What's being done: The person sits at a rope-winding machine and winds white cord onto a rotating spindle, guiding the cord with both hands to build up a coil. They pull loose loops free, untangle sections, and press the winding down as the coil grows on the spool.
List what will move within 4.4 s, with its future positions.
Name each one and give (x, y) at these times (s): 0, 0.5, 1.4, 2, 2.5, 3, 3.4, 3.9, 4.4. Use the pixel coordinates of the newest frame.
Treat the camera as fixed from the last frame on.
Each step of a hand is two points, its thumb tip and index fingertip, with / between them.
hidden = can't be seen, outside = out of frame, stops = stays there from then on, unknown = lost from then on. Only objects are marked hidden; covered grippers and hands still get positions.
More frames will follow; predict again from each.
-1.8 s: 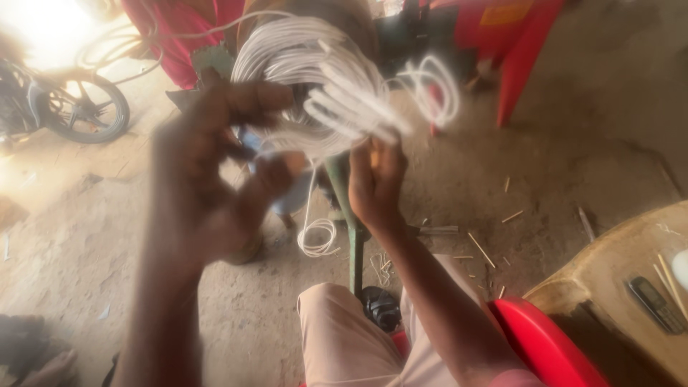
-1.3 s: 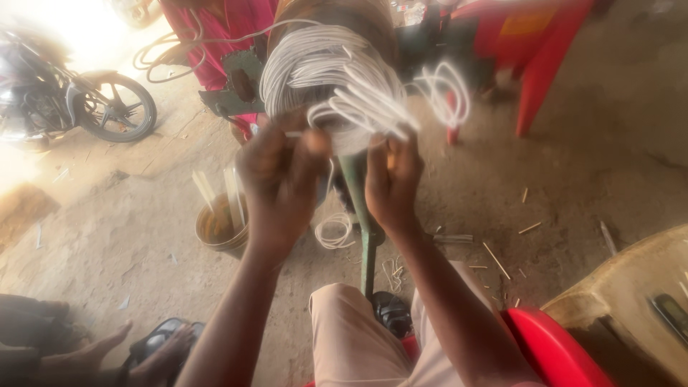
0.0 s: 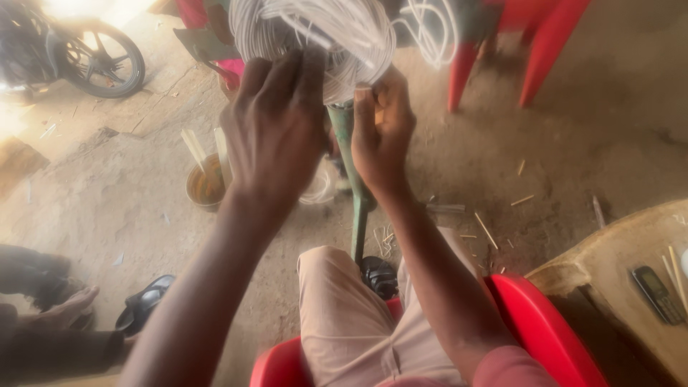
small hank of white cord: (344, 27) hidden hidden hidden hidden hidden outside outside (277, 7)
left hand: (313, 71)/(312, 58) (346, 66)/(338, 70) unknown
right hand: (362, 91)/(361, 76) (374, 83)/(372, 62) unknown

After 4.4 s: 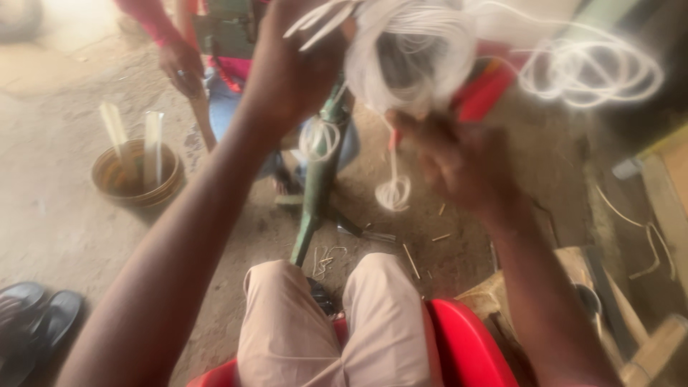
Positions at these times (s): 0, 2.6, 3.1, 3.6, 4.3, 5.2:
small hank of white cord: (320, 19) hidden (295, 26) (288, 33) (301, 7) hidden
right hand: (421, 131)/(399, 118) (402, 121)/(382, 110) (428, 145)/(436, 103) (420, 116)/(408, 60) (382, 113)/(356, 94) (392, 161)/(405, 114)

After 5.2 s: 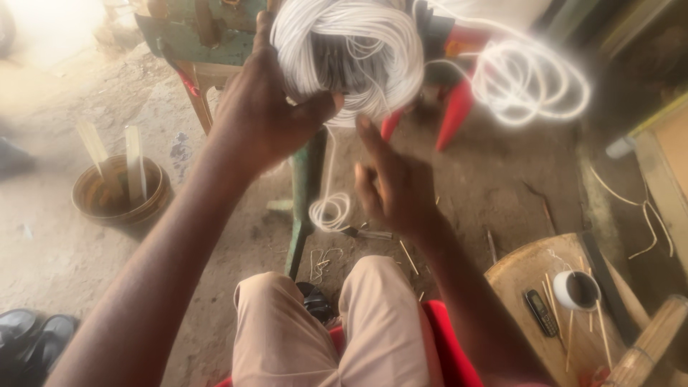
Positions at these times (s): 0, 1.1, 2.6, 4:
loose bundle of white cord loops: (527, 82) (525, 79) (478, 74) (482, 74)
left hand: (333, 95)/(283, 10) (322, 114)/(263, 29) (330, 68)/(321, 57) outside/(337, 42)
right hand: (366, 166)/(372, 118) (392, 81)/(423, 14) (376, 52)/(390, 15) (379, 56)/(389, 54)

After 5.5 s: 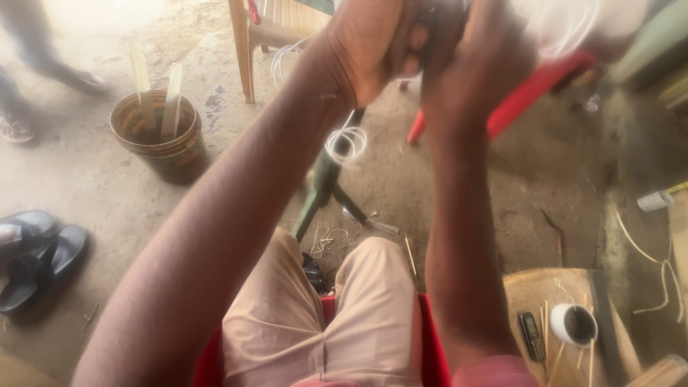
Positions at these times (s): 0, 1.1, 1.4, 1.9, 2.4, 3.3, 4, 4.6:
loose bundle of white cord loops: (561, 24) (586, 36) stops
left hand: outside/(441, 3) outside outside outside unknown
right hand: (455, 8)/(471, 13) (438, 125)/(439, 111) (417, 31)/outside (399, 53)/(364, 32) (429, 109)/(412, 77) (440, 89)/(442, 30) (440, 59)/outside (438, 46)/outside

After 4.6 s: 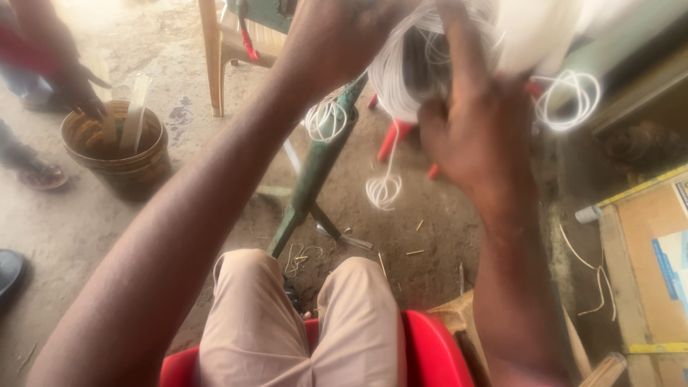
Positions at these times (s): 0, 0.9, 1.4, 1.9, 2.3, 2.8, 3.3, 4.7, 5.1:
small hank of white cord: hidden hidden hidden hidden (453, 78) (453, 78) (444, 82) (427, 74) (434, 70)
right hand: (434, 89)/(451, 2) (422, 123)/(407, 93) (442, 158)/(452, 117) (441, 130)/(451, 75) (432, 140)/(460, 100) (444, 158)/(454, 132) (453, 124)/(496, 58) (458, 106)/(481, 44) (450, 115)/(453, 83)

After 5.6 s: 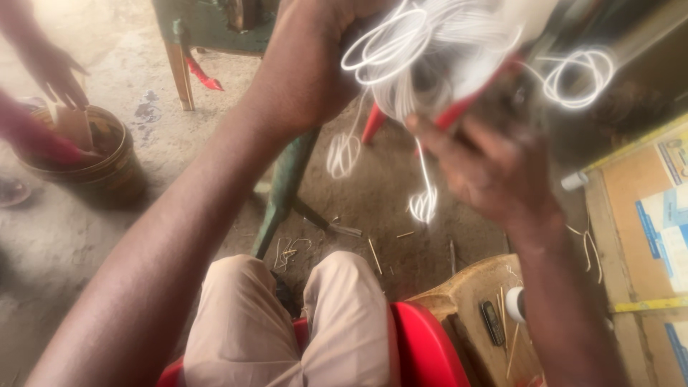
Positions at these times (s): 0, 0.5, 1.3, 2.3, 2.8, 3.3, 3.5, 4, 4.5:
small hank of white cord: (387, 45) (334, 45) (276, 33) hidden hidden (338, 52) (351, 53) (376, 47) (380, 42)
left hand: (383, 39)/(401, 25) (326, 29)/(335, 47) (270, 35)/(282, 26) (189, 5)/outside outside (329, 44)/(376, 5) (329, 75)/(368, 3) (355, 56)/outside (347, 50)/outside
right hand: (424, 129)/(403, 112) (417, 157)/(434, 120) (424, 117)/(409, 52) (320, 109)/(308, 91) (322, 116)/(301, 109) (419, 98)/(422, 47) (410, 82)/(409, 27) (431, 76)/(438, 21) (400, 108)/(385, 99)

